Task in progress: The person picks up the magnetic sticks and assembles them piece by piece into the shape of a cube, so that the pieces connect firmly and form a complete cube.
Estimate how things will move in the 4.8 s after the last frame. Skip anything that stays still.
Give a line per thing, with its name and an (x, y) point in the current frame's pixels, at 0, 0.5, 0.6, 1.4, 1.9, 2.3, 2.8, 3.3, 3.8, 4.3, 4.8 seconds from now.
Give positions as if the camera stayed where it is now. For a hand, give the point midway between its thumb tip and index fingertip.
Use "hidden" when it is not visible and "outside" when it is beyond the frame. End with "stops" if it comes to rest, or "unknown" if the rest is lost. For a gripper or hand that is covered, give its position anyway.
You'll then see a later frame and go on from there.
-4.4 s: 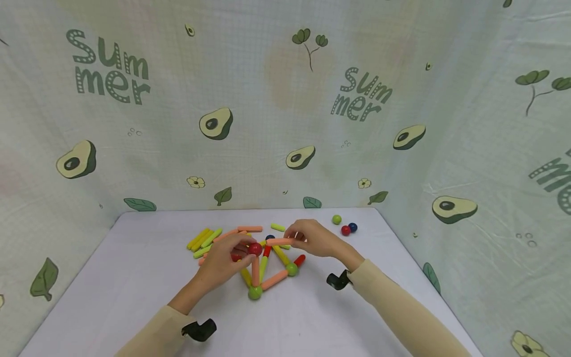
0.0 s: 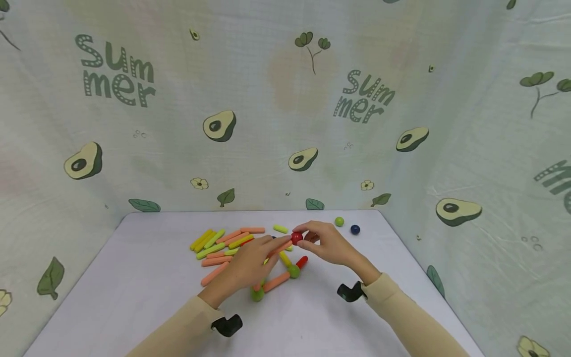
magnetic stick and ball frame: (273, 271) (273, 270) (273, 270) (269, 272) (252, 275) stops
pink magnetic stick: (281, 248) (281, 249) (281, 248) (277, 248) (255, 254) (245, 258) stops
red magnetic ball: (297, 238) (297, 240) (297, 240) (291, 239) (274, 247) (265, 251) stops
pink magnetic stick: (253, 230) (253, 230) (253, 230) (253, 230) (253, 230) (253, 230) (253, 230) (256, 229) (261, 231) (280, 242) (278, 244)
pink magnetic stick: (230, 236) (230, 236) (230, 236) (230, 236) (230, 236) (230, 236) (230, 236) (230, 236) (237, 232) (259, 236) (259, 238)
left hand: (287, 250) (288, 251) (287, 251) (281, 252) (259, 258) (251, 260) stops
right hand: (296, 242) (300, 259) (301, 262) (290, 265) (275, 280) (274, 263) (267, 233) (267, 236) (267, 235) (286, 244) (277, 248)

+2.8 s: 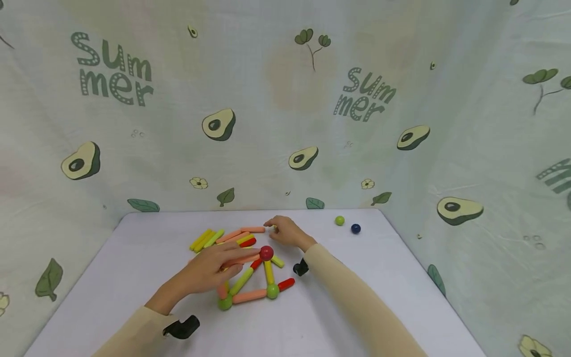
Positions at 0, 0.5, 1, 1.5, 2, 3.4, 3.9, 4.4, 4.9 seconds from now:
red magnetic ball: (266, 253) (267, 253) (267, 253) (268, 253) (270, 253) (271, 251) (273, 256) (275, 258) (279, 251)
pink magnetic stick: (253, 229) (256, 229) (261, 231) (280, 242) (278, 244) (278, 271) (273, 276) (273, 278) (277, 270)
pink magnetic stick: (230, 235) (230, 235) (237, 232) (260, 236) stops
right hand: (268, 233) (267, 235) (267, 235) (287, 244) (277, 247) (275, 270) (272, 274) (273, 277) (276, 269)

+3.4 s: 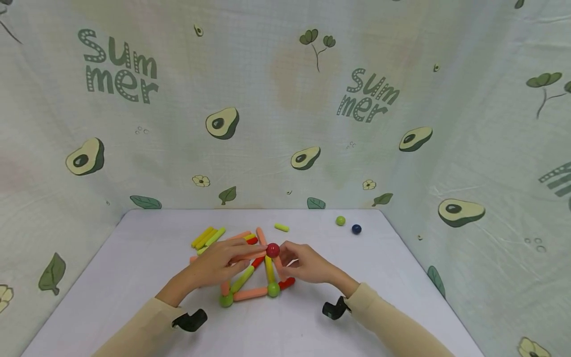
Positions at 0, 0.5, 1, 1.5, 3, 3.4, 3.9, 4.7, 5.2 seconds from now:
pink magnetic stick: (261, 236) (261, 236) (261, 236) (260, 234) (260, 235) (258, 234) (269, 237) (286, 242) (299, 245)
left hand: (257, 259) (259, 262) (259, 263) (251, 264) (245, 263) (244, 265) (244, 265) (248, 263) (249, 262)
right hand: (277, 269) (273, 272) (274, 276) (278, 268) (273, 239) (263, 241) (267, 240) (288, 247) (295, 249)

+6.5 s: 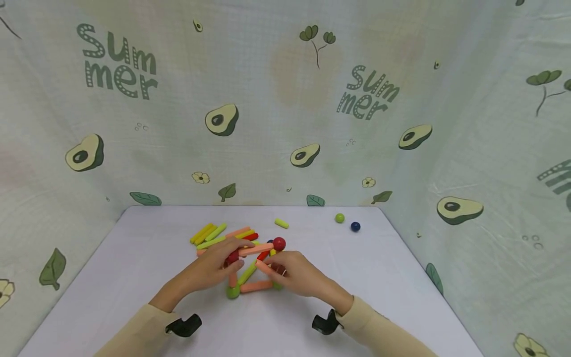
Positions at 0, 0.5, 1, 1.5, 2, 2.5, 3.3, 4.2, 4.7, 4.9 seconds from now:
pink magnetic stick: (270, 272) (258, 269) (256, 270) stops
short lime magnetic stick: (282, 223) (282, 223) (282, 223) (282, 223) (282, 223) (282, 223) (282, 223) (295, 239) (294, 265) (284, 274)
right hand: (262, 276) (254, 276) (247, 273) (249, 275) (257, 275) (286, 256) (285, 226) (298, 245) (296, 272) (287, 282)

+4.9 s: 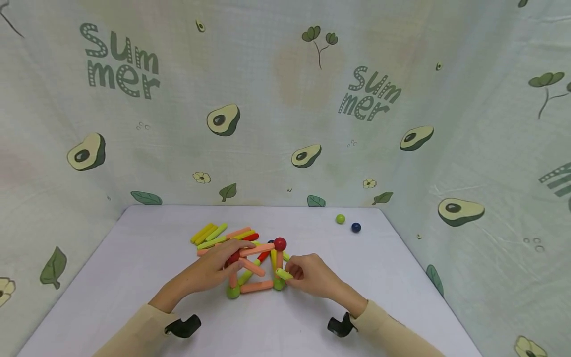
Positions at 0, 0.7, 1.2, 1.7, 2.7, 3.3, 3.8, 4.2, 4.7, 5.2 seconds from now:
magnetic stick and ball frame: (256, 268) (255, 268) (256, 268) (256, 267) (266, 270) (256, 275) (253, 278) (253, 277) (267, 270) (268, 270)
pink magnetic stick: (257, 249) (256, 249) (257, 250) (257, 249) (269, 252) (255, 255) (252, 261) (253, 262) (258, 255) (254, 257)
red magnetic ball: (280, 244) (279, 244) (279, 244) (279, 243) (293, 250) (277, 263) (275, 267) (275, 268) (279, 267) (266, 270)
pink magnetic stick: (279, 261) (279, 258) (279, 257) (279, 256) (291, 267) (276, 281) (274, 285) (273, 285) (276, 285) (264, 288)
short lime magnetic stick: (285, 275) (272, 280) (271, 279) (270, 276) (280, 279) (264, 285) (262, 288) (263, 289) (268, 283) (258, 282)
long lime magnetic stick: hidden hidden hidden hidden hidden (253, 247) (253, 247) (253, 247) (268, 236) (273, 234)
left hand: (250, 256) (250, 258) (250, 259) (251, 259) (260, 259) (246, 257) (244, 266) (244, 267) (250, 254) (254, 254)
right hand: (287, 283) (271, 287) (271, 286) (271, 284) (290, 283) (275, 298) (278, 270) (272, 269) (288, 272) (287, 279)

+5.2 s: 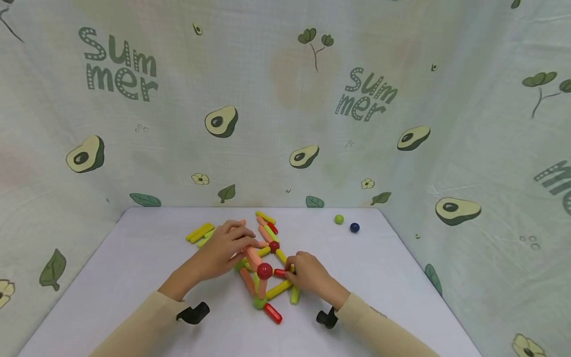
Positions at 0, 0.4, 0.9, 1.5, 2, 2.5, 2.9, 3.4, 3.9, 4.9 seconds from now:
magnetic stick and ball frame: (267, 271) (263, 270) (258, 268) stops
pink magnetic stick: (252, 257) (246, 250) (238, 241) (238, 238) stops
red magnetic ball: (264, 271) (257, 270) (238, 269) (230, 262) stops
pink magnetic stick: (262, 289) (255, 287) (243, 285) (235, 280) stops
long lime magnetic stick: (271, 234) (274, 235) (277, 234) (283, 232) (284, 232) (289, 246) (291, 257) (275, 254) (257, 259) (258, 256)
left hand: (253, 254) (253, 266) (246, 277) (238, 270) (237, 269) (238, 269) (239, 268) (240, 268) (240, 269) (252, 264)
right hand: (285, 279) (282, 280) (277, 282) (287, 241) (295, 241) (297, 251) (297, 261) (279, 261) (262, 267) (292, 248)

